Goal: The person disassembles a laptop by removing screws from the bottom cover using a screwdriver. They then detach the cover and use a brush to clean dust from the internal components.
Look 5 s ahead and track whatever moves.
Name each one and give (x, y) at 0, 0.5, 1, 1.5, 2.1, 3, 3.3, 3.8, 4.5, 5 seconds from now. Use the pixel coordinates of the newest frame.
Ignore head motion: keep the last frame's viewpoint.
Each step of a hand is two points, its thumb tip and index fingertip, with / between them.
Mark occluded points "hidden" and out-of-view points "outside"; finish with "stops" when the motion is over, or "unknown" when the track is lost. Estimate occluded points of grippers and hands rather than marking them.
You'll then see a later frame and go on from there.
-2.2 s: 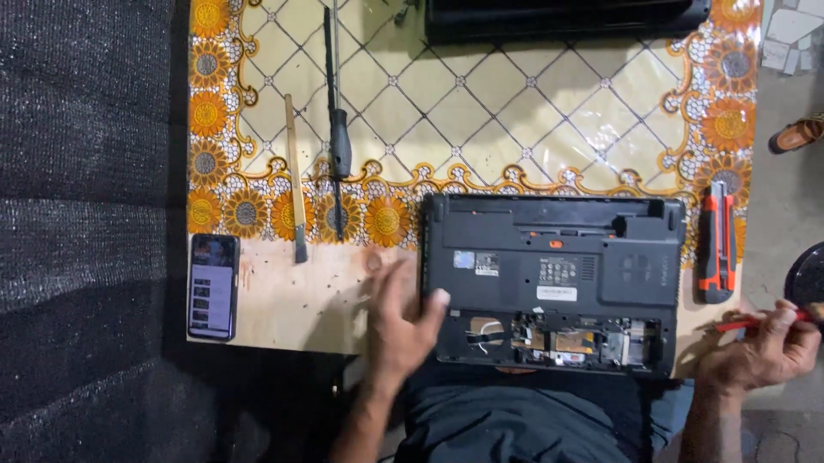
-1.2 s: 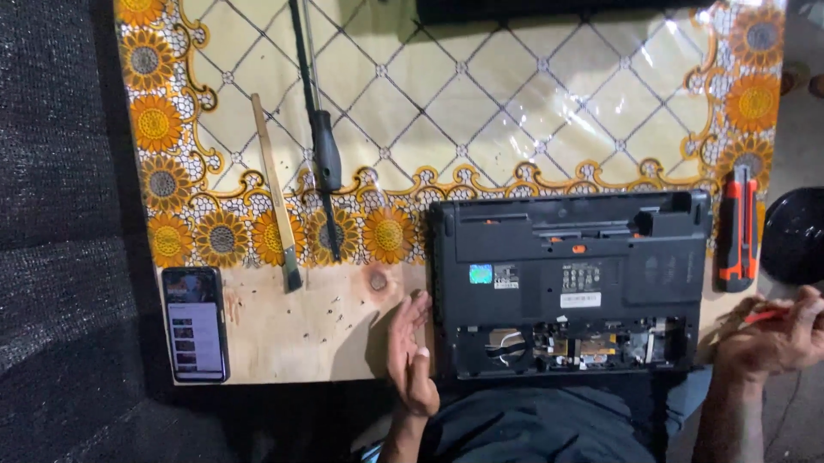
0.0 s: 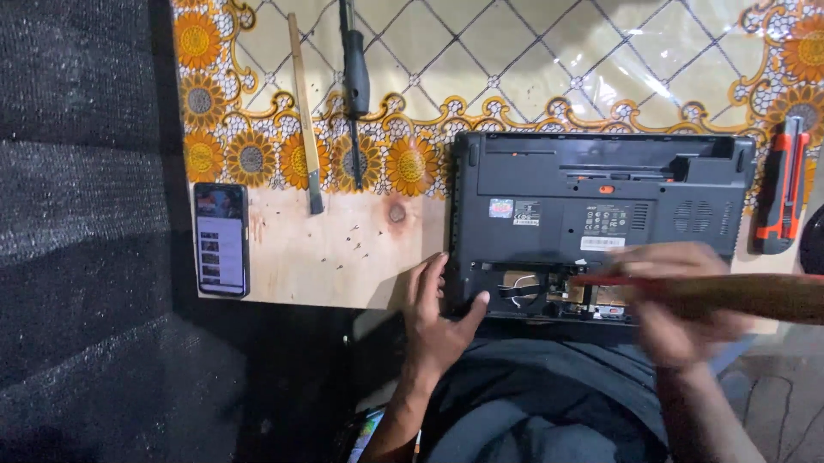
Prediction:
red and tan screwdriver: (689, 292) (540, 299) (806, 192) (612, 43) (608, 47) (808, 233) outside outside (652, 363) (635, 367)
left hand: (479, 295)/(446, 256) (478, 289)/(451, 256) (477, 286)/(450, 256) (484, 288)/(457, 260) (482, 287)/(455, 259) (489, 287)/(465, 258) (576, 331)/(564, 308) (580, 325)/(568, 303) stops
right hand: (709, 303)/(637, 273) (500, 298)/(508, 278) (693, 181)/(746, 171) (624, 55)/(622, 38) (622, 60)/(620, 45) unknown

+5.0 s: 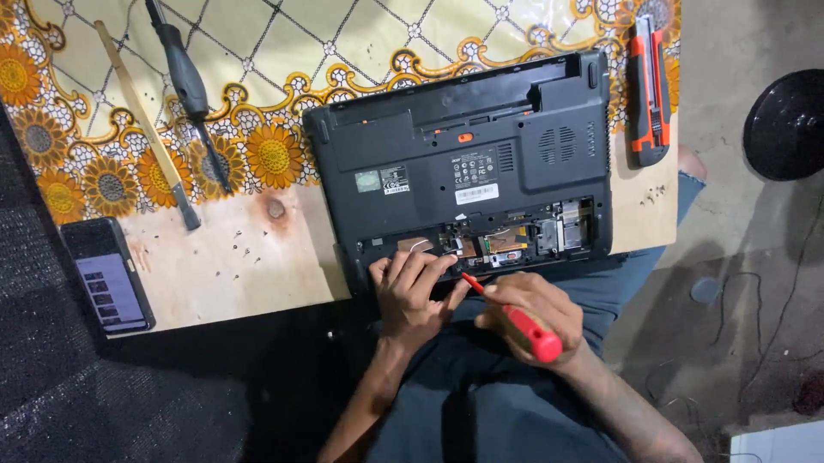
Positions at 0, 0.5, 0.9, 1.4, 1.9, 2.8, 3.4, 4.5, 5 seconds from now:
red and tan screwdriver: (511, 315) (477, 328) (482, 327) (479, 322) (497, 305) (473, 325) hidden (472, 306) (514, 314)
left hand: (468, 278)/(455, 261) (459, 274)/(459, 277) (463, 272)/(458, 282) (464, 272)/(459, 278) (462, 279)/(456, 261) (453, 348)/(473, 291) (464, 307)/(467, 290) (472, 291)/(455, 291) (455, 282)/(450, 268)
right hand: (485, 322)/(487, 299) (477, 355)/(477, 343) (490, 395)/(490, 344) (485, 375)/(488, 367) (531, 351)/(525, 345) (519, 364)/(469, 371) (506, 360)/(469, 371) (470, 306)/(464, 288) (489, 300)/(477, 292)

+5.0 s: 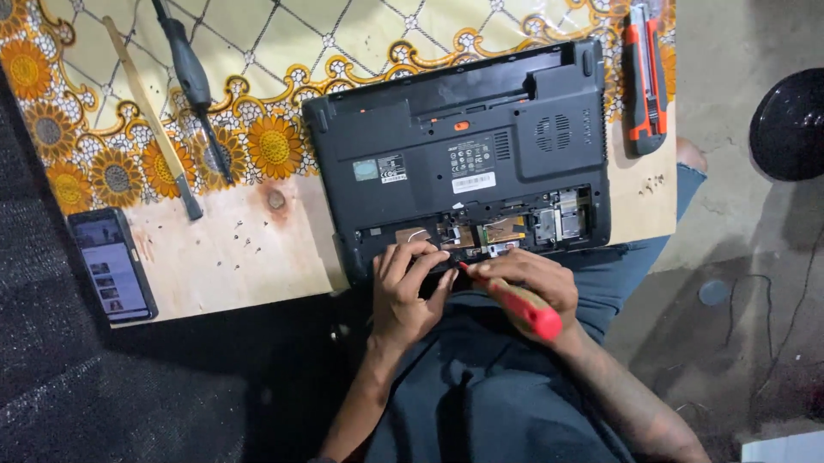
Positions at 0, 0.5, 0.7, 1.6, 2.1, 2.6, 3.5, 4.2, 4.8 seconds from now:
red and tan screwdriver: (511, 298) (524, 309) (518, 323) (560, 324) (585, 335) (589, 336) (540, 341) stops
left hand: (453, 270)/(449, 255) (454, 267)/(455, 257) (455, 267)/(457, 256) (456, 265)/(458, 263) (468, 258)/(461, 264) (464, 258)/(457, 265) (473, 265)/(459, 268) (468, 260)/(454, 259) (456, 266)/(448, 262)
right hand: (486, 285)/(475, 277) (473, 288)/(471, 280) (471, 292)/(468, 289) (498, 287)/(506, 286) (523, 294)/(531, 295) (529, 299)/(535, 297) (501, 325)/(499, 329) (501, 323)/(503, 328) (505, 320)/(499, 321)

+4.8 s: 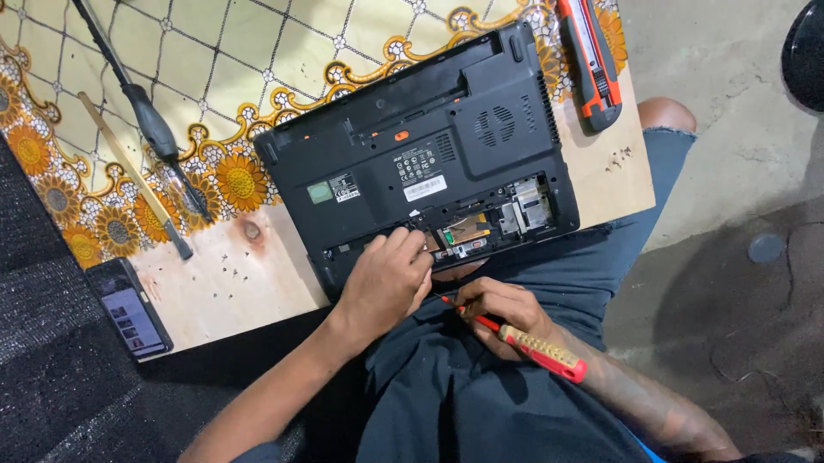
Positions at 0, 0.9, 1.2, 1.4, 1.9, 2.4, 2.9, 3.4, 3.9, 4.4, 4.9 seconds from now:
red and tan screwdriver: (511, 336) (516, 333) (516, 332) (516, 330) (514, 330) (515, 329) (517, 330) (521, 330) (522, 332) (522, 331) (528, 330)

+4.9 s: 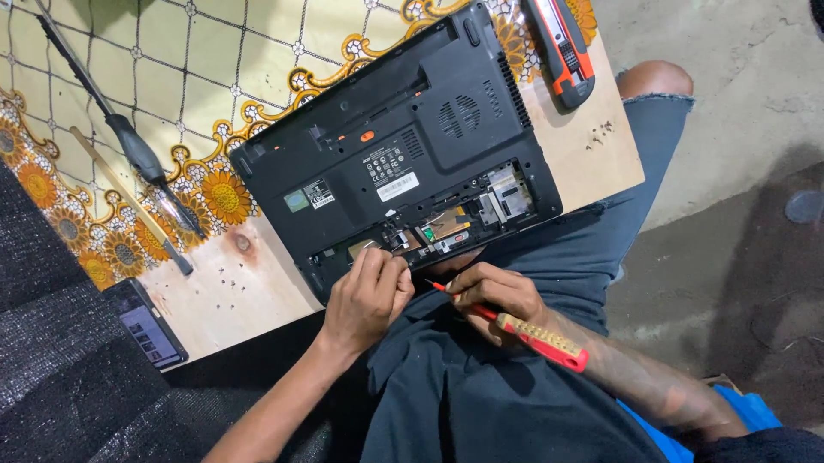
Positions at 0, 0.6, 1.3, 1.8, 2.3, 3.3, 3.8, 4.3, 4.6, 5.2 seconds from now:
red and tan screwdriver: (510, 324) (504, 323) (504, 324) (496, 307) (486, 300) (473, 298) (475, 302) (473, 301) (465, 296) (481, 271)
right hand: (457, 309)/(454, 308) (456, 311)/(451, 304) (463, 316)/(452, 300) (438, 290)/(439, 284) (431, 286)/(431, 280) (422, 287)/(423, 280) (423, 293)/(428, 283) (420, 290)/(424, 283) (419, 285)/(421, 281) (434, 275)/(432, 266)

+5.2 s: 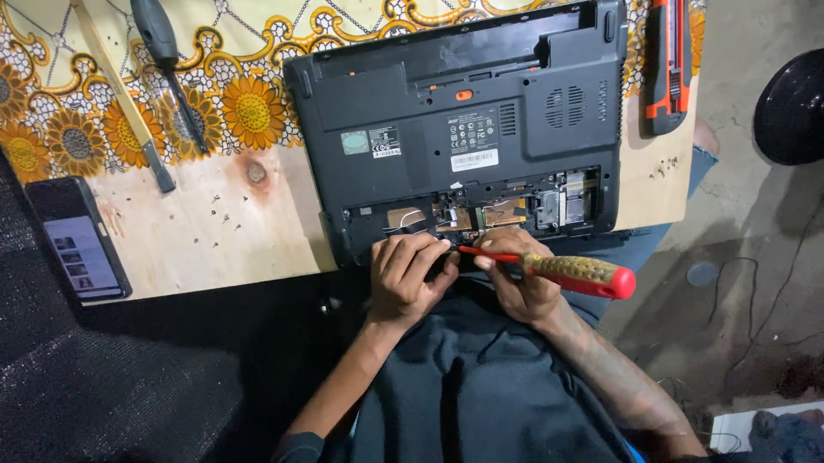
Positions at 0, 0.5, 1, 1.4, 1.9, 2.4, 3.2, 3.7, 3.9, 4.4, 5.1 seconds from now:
red and tan screwdriver: (537, 265) (553, 259) (622, 237) (610, 236) (603, 236) (602, 238) (708, 56) outside outside outside outside
left hand: (454, 253)/(445, 244) (456, 247)/(456, 242) (320, 230)/(308, 224) (236, 188)/(233, 180) (240, 183)/(235, 173) (241, 185)/(237, 176) (232, 184)/(234, 174) (326, 233)/(290, 210) (372, 236)/(323, 210) (358, 234)/(323, 207) (355, 235)/(322, 212)
right hand: (479, 258)/(487, 249) (491, 257)/(497, 247) (549, 224)/(555, 220) (539, 224)/(547, 220) (533, 223)/(543, 220) (529, 224)/(538, 221) (586, 117)/(585, 107) outside outside (618, 147)/(668, 104) (593, 182)/(628, 176)

